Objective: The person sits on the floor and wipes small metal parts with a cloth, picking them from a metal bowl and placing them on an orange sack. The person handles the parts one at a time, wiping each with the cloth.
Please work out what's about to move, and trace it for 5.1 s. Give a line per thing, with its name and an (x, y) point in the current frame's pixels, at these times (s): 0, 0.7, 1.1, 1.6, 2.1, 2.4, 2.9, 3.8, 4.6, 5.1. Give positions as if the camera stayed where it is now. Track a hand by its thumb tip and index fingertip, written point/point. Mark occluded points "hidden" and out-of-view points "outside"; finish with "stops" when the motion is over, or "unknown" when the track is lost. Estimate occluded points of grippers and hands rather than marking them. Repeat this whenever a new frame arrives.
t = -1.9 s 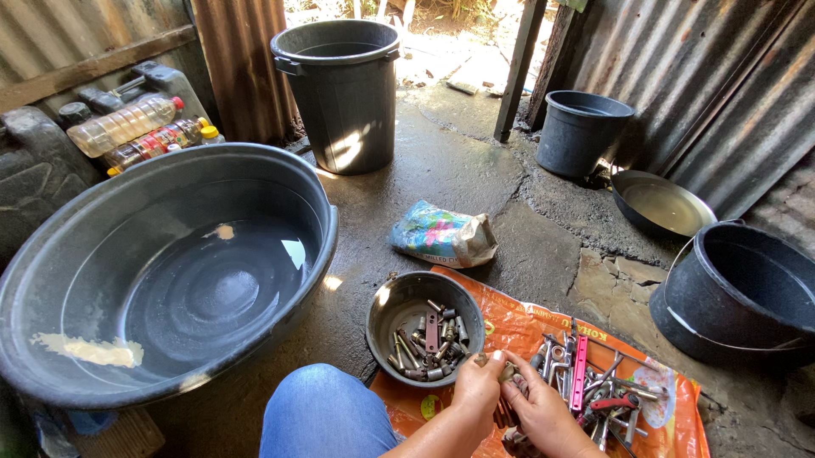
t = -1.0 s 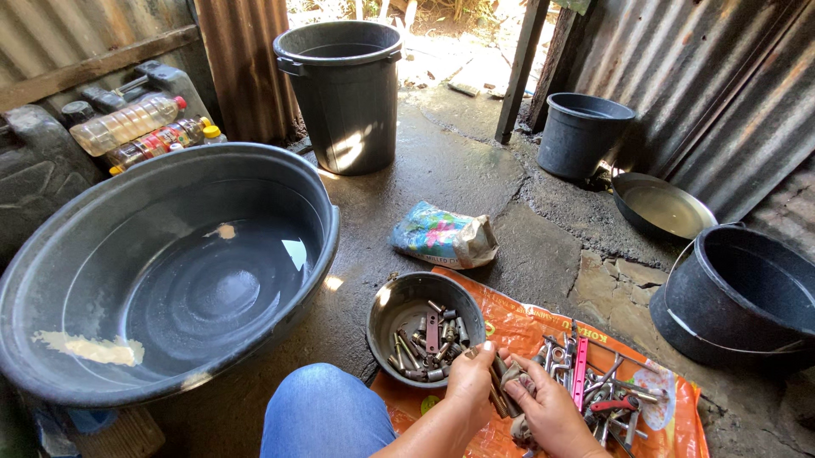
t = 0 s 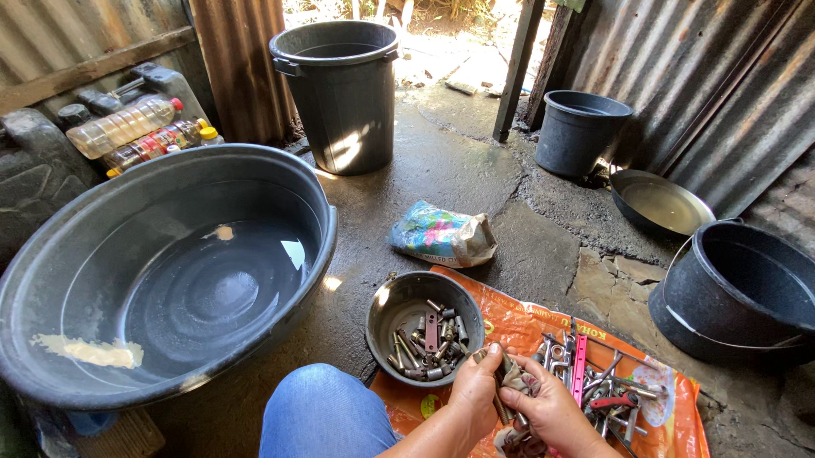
dirty brown cloth: (516, 394) (515, 392) (529, 411) (525, 408) (520, 390) (519, 399) (523, 386) (510, 380) (502, 381) (500, 382)
bunch of metal rods and long sockets: (497, 388) (497, 376) (516, 380) (503, 385) (494, 379) (495, 376) (494, 378) (492, 375) (489, 375) (489, 382)
left hand: (494, 347)/(506, 352) (505, 351)/(509, 353) (517, 346)/(525, 334) (507, 339)/(522, 352) (502, 340)/(507, 349) (496, 335)/(505, 351) (487, 334)/(497, 347) (489, 335)/(503, 350) (481, 336)/(497, 349) (484, 340)/(494, 353)
right hand: (502, 392)/(499, 359) (501, 396)/(496, 369) (526, 396)/(511, 378) (510, 382)/(499, 378) (503, 389)/(504, 376) (509, 388)/(504, 373) (515, 373)/(511, 372) (501, 382)/(506, 359) (495, 398)/(496, 368) (500, 394)/(499, 372)

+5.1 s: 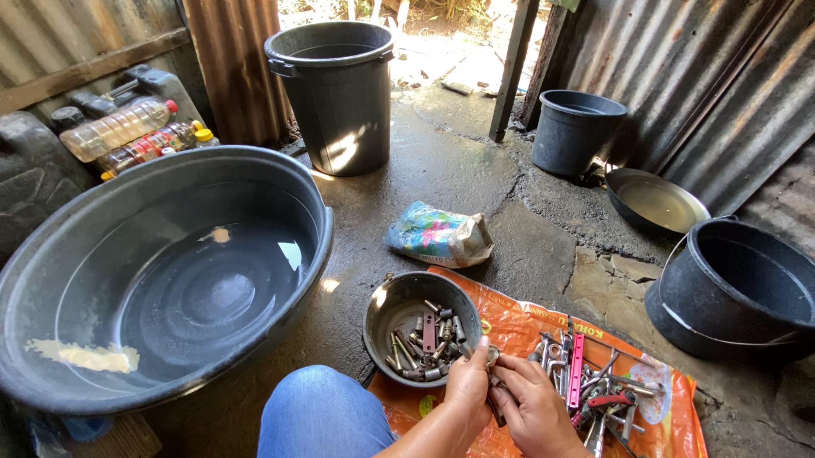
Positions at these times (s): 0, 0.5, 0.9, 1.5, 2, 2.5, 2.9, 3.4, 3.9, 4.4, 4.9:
dirty brown cloth: (497, 380) (505, 388) (498, 377) (503, 381) (516, 383) (503, 385) (510, 384) (521, 378) (515, 383) (519, 393) (503, 386)
left hand: (480, 338)/(491, 351) (477, 334)/(489, 347) (477, 331)/(492, 341) (482, 335)/(498, 349) (502, 347)/(509, 350) (485, 335)/(495, 343) (497, 344)/(500, 352) (502, 355)/(507, 346) (499, 355)/(500, 345) (503, 356)/(503, 348) (497, 357)/(495, 349)
right hand: (496, 392)/(495, 370) (499, 390)/(497, 378) (491, 393)/(497, 359) (493, 390)/(501, 353) (510, 375)/(509, 354) (496, 397)/(486, 377) (496, 392)/(499, 360) (513, 377)/(514, 352) (497, 390)/(509, 350) (519, 370)/(508, 359) (501, 382)/(503, 346)

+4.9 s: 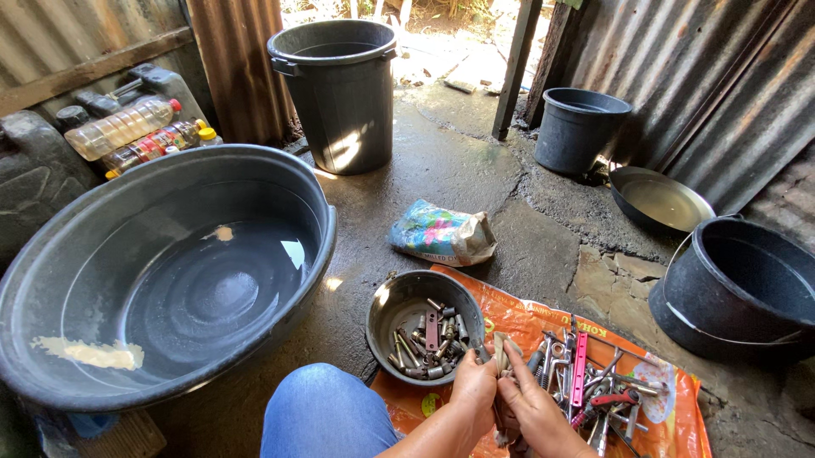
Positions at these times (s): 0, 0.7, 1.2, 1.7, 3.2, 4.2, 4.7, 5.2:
dirty brown cloth: (506, 384) (514, 379) (510, 382) (509, 384) (522, 391) (517, 391) (513, 397) (512, 397)
bunch of metal rods and long sockets: (494, 388) (501, 388) (494, 387) (493, 384) (504, 375) (495, 378) (492, 376) (489, 376)
left hand: (499, 355)/(497, 347) (499, 355)/(507, 352) (493, 352)/(498, 348) (494, 352)/(489, 338) (521, 354)/(524, 350) (507, 343)/(510, 338) (501, 341)/(502, 338) (498, 341)/(498, 338)
right hand: (503, 381)/(506, 344) (506, 378)/(508, 347) (500, 382)/(501, 344) (494, 394)/(500, 338) (505, 391)/(518, 331) (516, 369)/(513, 337) (517, 370)/(511, 348) (519, 373)/(514, 365)

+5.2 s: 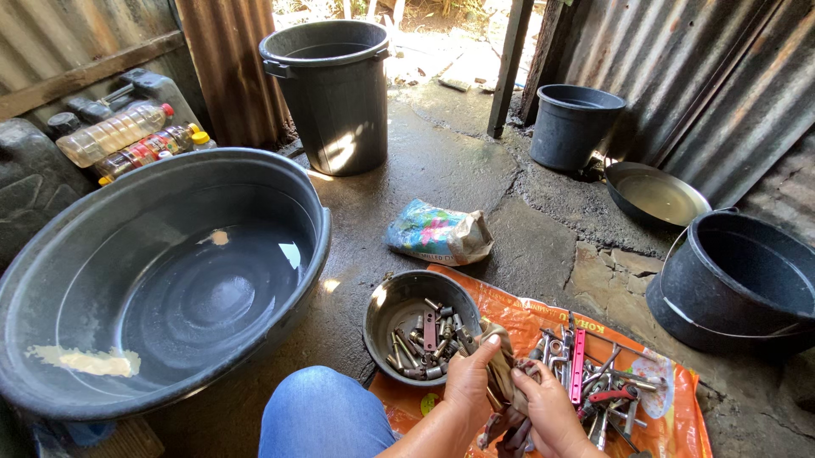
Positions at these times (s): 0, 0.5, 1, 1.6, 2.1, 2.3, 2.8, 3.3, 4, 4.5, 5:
dirty brown cloth: (511, 394) (512, 398) (530, 396) (506, 409) (516, 413) (509, 407) (527, 397) (518, 395) (525, 426) (528, 406) (533, 423)
bunch of metal rods and long sockets: (486, 374) (486, 375) (500, 372) (482, 352) (497, 362) (491, 356) (504, 372) (509, 372) (522, 392) stops
left hand: (495, 339)/(495, 336) (501, 338)/(501, 336) (504, 341)/(507, 338) (489, 328)/(485, 316) (506, 342)/(507, 336) (493, 335)/(503, 342) (515, 351)/(519, 351) (524, 370)/(532, 375) (535, 413)/(535, 406) (534, 414)/(528, 414) (534, 423)/(533, 431)
right hand: (517, 371)/(512, 363) (518, 380)/(513, 368) (541, 377)/(538, 358) (524, 370)/(498, 368) (518, 371)/(510, 359) (508, 377)/(511, 350) (538, 356)/(527, 339) (514, 367)/(505, 340) (526, 362)/(519, 378) (533, 357)/(514, 357) (514, 363)/(515, 362)

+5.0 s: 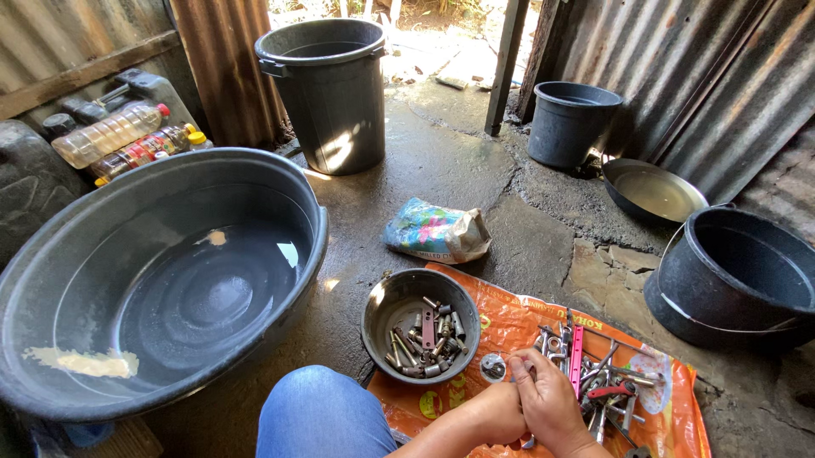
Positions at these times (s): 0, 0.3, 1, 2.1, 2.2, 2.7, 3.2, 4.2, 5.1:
dirty brown cloth: (530, 420) (533, 431) (542, 405) (525, 400) (522, 402) (512, 400) (506, 395) (506, 387) (514, 377)
bunch of metal rods and long sockets: (523, 391) (524, 392) (528, 395) (510, 367) (508, 363) (485, 351) (479, 354) (479, 351) (492, 371)
left hand: (532, 420)/(532, 428) (526, 425)/(524, 419) (526, 421)/(517, 410) (530, 367)/(533, 352) (523, 360)/(521, 353) (503, 340)/(501, 336) (487, 333)/(492, 337) (490, 338)/(492, 334) (498, 338)/(510, 340)
right hand: (512, 361)/(513, 359) (522, 353)/(518, 356) (545, 347)/(528, 349) (549, 351)/(524, 351) (544, 352)/(518, 354) (522, 363)/(504, 361) (500, 377)/(489, 369) (499, 379)/(491, 366) (514, 365)/(511, 356)

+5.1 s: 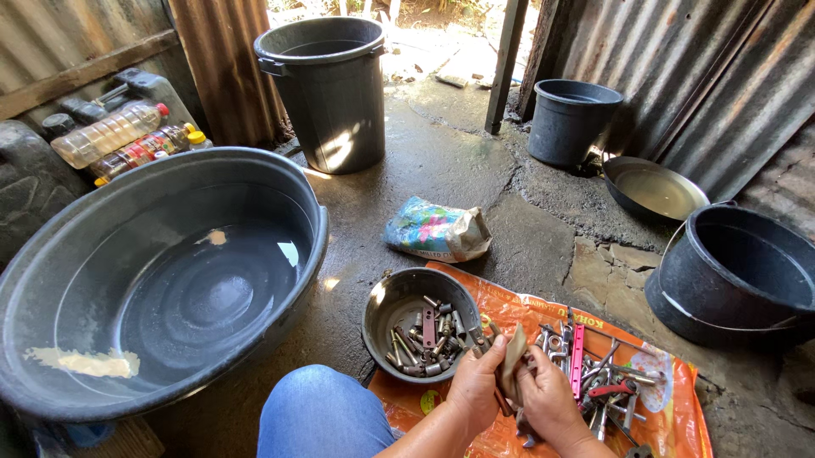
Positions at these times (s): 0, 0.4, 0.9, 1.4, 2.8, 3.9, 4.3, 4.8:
dirty brown cloth: (516, 377) (514, 386) (516, 385) (517, 385) (513, 386) (511, 389) stops
right hand: (516, 364)/(513, 356) (505, 374)/(503, 341) (512, 362)/(503, 358) (512, 369)/(500, 352) (509, 371)/(501, 358) (503, 375)/(497, 369) (497, 381)/(493, 368) (498, 386)/(495, 371)

